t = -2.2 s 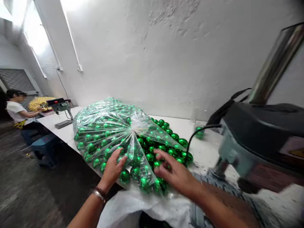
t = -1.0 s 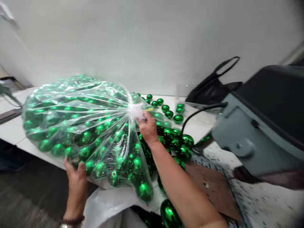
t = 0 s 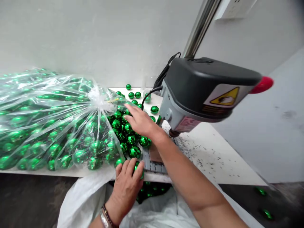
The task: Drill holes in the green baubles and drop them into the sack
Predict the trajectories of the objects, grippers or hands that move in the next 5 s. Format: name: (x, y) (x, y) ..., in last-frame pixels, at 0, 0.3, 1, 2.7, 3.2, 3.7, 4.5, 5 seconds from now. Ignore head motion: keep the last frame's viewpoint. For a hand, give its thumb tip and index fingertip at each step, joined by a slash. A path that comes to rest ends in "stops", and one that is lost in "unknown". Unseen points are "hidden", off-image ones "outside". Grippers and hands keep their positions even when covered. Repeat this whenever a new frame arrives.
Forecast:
green bauble: (138, 168) (138, 155) (143, 161) (147, 178) (158, 152) (162, 156) (154, 148) (158, 154)
left hand: (138, 172)/(143, 163) (138, 161)/(142, 150) (144, 166)/(146, 156) (145, 177)/(144, 172) (162, 151)/(152, 144) (161, 151)/(159, 150) (160, 152)/(150, 140) (165, 158)/(156, 147)
right hand: (125, 117)/(123, 107) (144, 144)/(138, 136) (174, 150)/(168, 144) (208, 85)/(199, 90) unknown

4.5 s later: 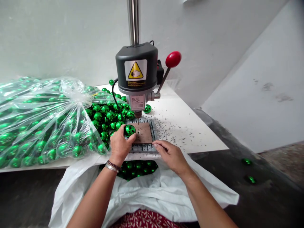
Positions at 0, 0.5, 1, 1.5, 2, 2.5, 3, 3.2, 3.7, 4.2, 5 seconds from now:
green bauble: (130, 132) (132, 136) (130, 134) (134, 131) (136, 128) (136, 129) (133, 127) (134, 127) (133, 127) (135, 128) (139, 128)
left hand: (134, 134)/(127, 126) (137, 138)/(131, 131) (130, 130)/(126, 128) (138, 130)/(133, 126) (138, 130)/(134, 126) (140, 130)/(136, 125) (136, 128)/(130, 123) (137, 129)/(132, 123) (134, 125)/(130, 123) (140, 131)/(134, 124) (143, 134)/(138, 123)
right hand: (155, 144)/(152, 144) (158, 143)/(154, 143) (150, 149)/(145, 150) (152, 142)/(147, 141) (142, 128)/(137, 124) (144, 130)/(137, 126) (139, 125)/(133, 122) (140, 125)/(135, 123) (138, 123)/(136, 124) (143, 128)/(138, 125) (141, 129)/(138, 124)

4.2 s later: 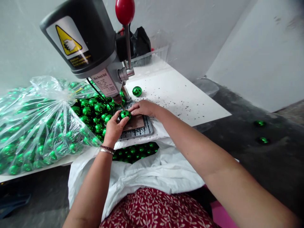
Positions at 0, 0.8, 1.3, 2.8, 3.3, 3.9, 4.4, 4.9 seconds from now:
green bauble: (125, 116) (122, 116) (122, 119) hidden (113, 127) (114, 123) (116, 121) (116, 119)
left hand: (128, 118)/(124, 112) (132, 120)/(127, 110) (131, 121)/(127, 109) (128, 153)/(132, 144) (129, 153)/(132, 144) (128, 118)/(128, 110) (133, 120)/(128, 110) (133, 120)/(129, 110)

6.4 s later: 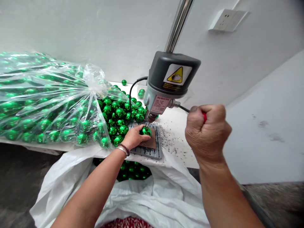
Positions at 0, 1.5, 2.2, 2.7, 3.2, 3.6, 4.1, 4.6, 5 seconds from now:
drill press lever with red knob: (202, 117) (214, 92) (212, 94) (211, 95) (211, 70) (211, 69) (212, 68) (212, 68) (216, 87)
green bauble: (146, 132) (143, 179) (143, 179) hidden hidden hidden hidden hidden hidden
green bauble: hidden (126, 127) (138, 129) (138, 126) (137, 131) (137, 128) (140, 129) (143, 131) (144, 132)
left hand: (149, 137)/(147, 127) (130, 130)/(132, 124) (139, 126)/(139, 122) (143, 131)/(140, 122) (142, 131)/(141, 125) (142, 129)/(138, 122) (147, 132)/(144, 125) (149, 136)/(145, 124) (150, 137)/(145, 125)
right hand: (194, 107)/(195, 113) (208, 81)/(204, 89) (206, 84)/(203, 90) (208, 86)/(201, 92) (203, 67)/(209, 75) (204, 62)/(212, 71) (205, 62)/(213, 70) (204, 63)/(211, 71) (208, 80)/(214, 87)

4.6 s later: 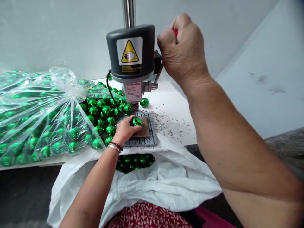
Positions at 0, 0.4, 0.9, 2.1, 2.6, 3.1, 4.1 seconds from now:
drill press lever with red knob: (174, 35) (179, 57) (175, 95) (180, 52) stops
green bauble: (136, 123) (139, 123) (140, 123) (149, 167) stops
green bauble: hidden hidden hidden (110, 133) (116, 136) (125, 127) (133, 123)
left hand: (141, 127)/(135, 116) (141, 128)/(135, 117) (141, 128)/(136, 118) (121, 140)/(119, 130) (119, 142)/(116, 130) (133, 129)/(127, 121) (137, 123)/(134, 117)
right hand: (165, 32)/(172, 39) (169, 51)/(175, 58) (165, 89)/(169, 93) (166, 47)/(167, 56) (166, 49)/(173, 53) (164, 48)/(173, 52) (163, 49)/(175, 50)

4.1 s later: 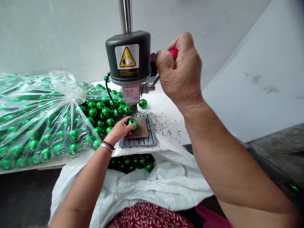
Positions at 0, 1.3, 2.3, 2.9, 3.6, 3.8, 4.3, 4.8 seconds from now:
drill press lever with red knob: (172, 56) (172, 88) (165, 114) (173, 57) stops
green bauble: (133, 124) (135, 125) (136, 125) (139, 148) hidden hidden hidden hidden
green bauble: hidden (110, 132) (110, 132) (110, 132) (118, 131) (124, 129) (130, 125) (133, 124)
left hand: (136, 124)/(133, 118) (141, 128)/(136, 119) (140, 128)/(136, 121) (129, 138)/(126, 127) (122, 133)/(119, 123) (127, 130)/(121, 120) (133, 129)/(130, 119) (134, 130)/(134, 118)
right hand: (159, 54)/(169, 55) (161, 81)/(166, 84) (156, 109)/(162, 108) (159, 54)/(164, 60) (159, 51)/(165, 59) (160, 55)/(166, 58) stops

